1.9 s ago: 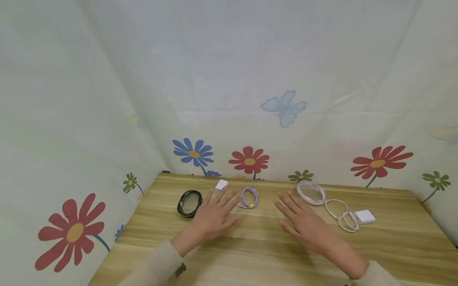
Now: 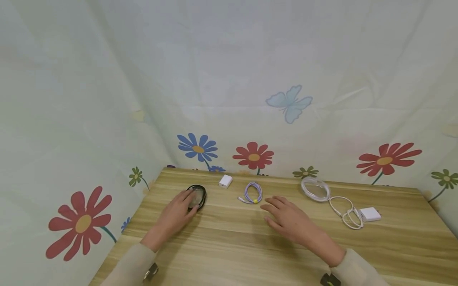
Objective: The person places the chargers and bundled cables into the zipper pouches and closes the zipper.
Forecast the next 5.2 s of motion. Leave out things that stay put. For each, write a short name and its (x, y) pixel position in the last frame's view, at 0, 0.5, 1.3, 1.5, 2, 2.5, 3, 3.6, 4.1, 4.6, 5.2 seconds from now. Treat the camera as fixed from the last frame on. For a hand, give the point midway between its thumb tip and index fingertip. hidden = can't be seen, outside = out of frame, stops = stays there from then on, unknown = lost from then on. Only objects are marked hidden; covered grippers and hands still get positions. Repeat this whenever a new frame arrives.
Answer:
right hand: (258, 211) (257, 210) (256, 210) (256, 207) (252, 198) (249, 194) (246, 193) (246, 194) (247, 194) (246, 195) (242, 195)

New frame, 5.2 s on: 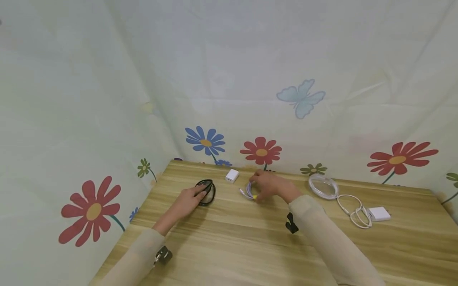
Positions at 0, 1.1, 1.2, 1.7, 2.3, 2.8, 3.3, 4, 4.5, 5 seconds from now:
coiled purple cable with yellow tie: (251, 191) (243, 192) (240, 192) (231, 192) (219, 191) (212, 191) (212, 190) (211, 190) (209, 193) (209, 193)
right hand: (248, 190) (239, 192) (237, 192) (228, 191) (217, 190) (212, 188) (206, 187) (211, 188) stops

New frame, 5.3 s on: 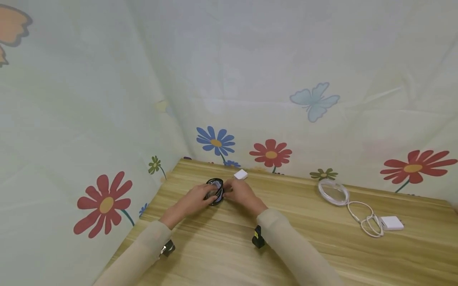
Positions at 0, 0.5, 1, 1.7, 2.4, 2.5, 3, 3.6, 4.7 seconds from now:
small white charger: (240, 175) (240, 175) (240, 175) (238, 178) (241, 180) (241, 181) (242, 182) (242, 181) (231, 184)
right hand: (219, 191) (222, 195) (224, 192) (232, 178) (237, 181) (237, 181) (238, 183) (235, 182) (225, 184)

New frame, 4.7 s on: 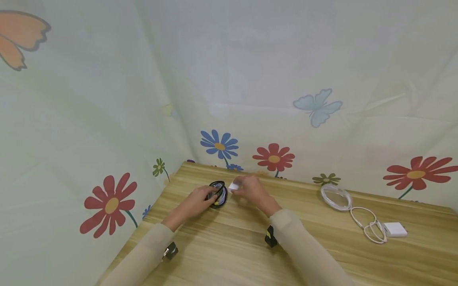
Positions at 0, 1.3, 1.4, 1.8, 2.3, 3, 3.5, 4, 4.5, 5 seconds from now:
small white charger: (234, 187) (220, 194) (218, 196) (219, 194) (219, 193) (222, 193) (220, 195) (219, 193) (216, 191) (218, 196)
right hand: (228, 186) (215, 193) (215, 194) (218, 193) (222, 193) (227, 195) (227, 194) (214, 206) (218, 203) (224, 201)

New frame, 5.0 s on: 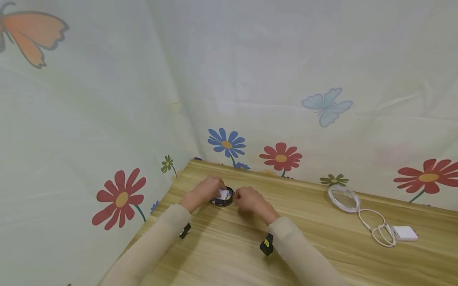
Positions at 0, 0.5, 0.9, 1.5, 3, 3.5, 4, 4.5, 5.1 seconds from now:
black round zipper pouch with clear lid: (223, 196) (226, 194) (227, 192) (228, 192) (229, 194) (230, 194) (233, 193) (235, 193) (237, 200)
small white charger: (224, 194) (226, 192) (228, 190) (228, 192) (231, 197) (231, 197) hidden hidden (236, 203)
left hand: (219, 190) (225, 195) (220, 201) (224, 190) (229, 197) (230, 196) (234, 193) (237, 191) (233, 198)
right hand: (230, 199) (235, 193) (236, 192) (239, 186) (236, 191) (237, 191) (241, 194) (243, 196) (243, 190)

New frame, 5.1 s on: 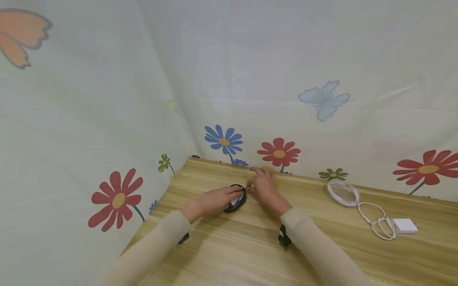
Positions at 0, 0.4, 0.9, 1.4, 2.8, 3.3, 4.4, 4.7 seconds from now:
black round zipper pouch with clear lid: (235, 198) (236, 198) (236, 199) (235, 202) (240, 196) (246, 199) stops
small white charger: (235, 200) (236, 199) (236, 199) (236, 199) (242, 197) (246, 198) stops
left hand: (231, 196) (233, 194) (232, 195) (233, 201) (240, 195) (242, 197) (241, 198) (242, 202)
right hand: (242, 187) (245, 190) (243, 197) (242, 191) (250, 197) (253, 190) (254, 192) (252, 189)

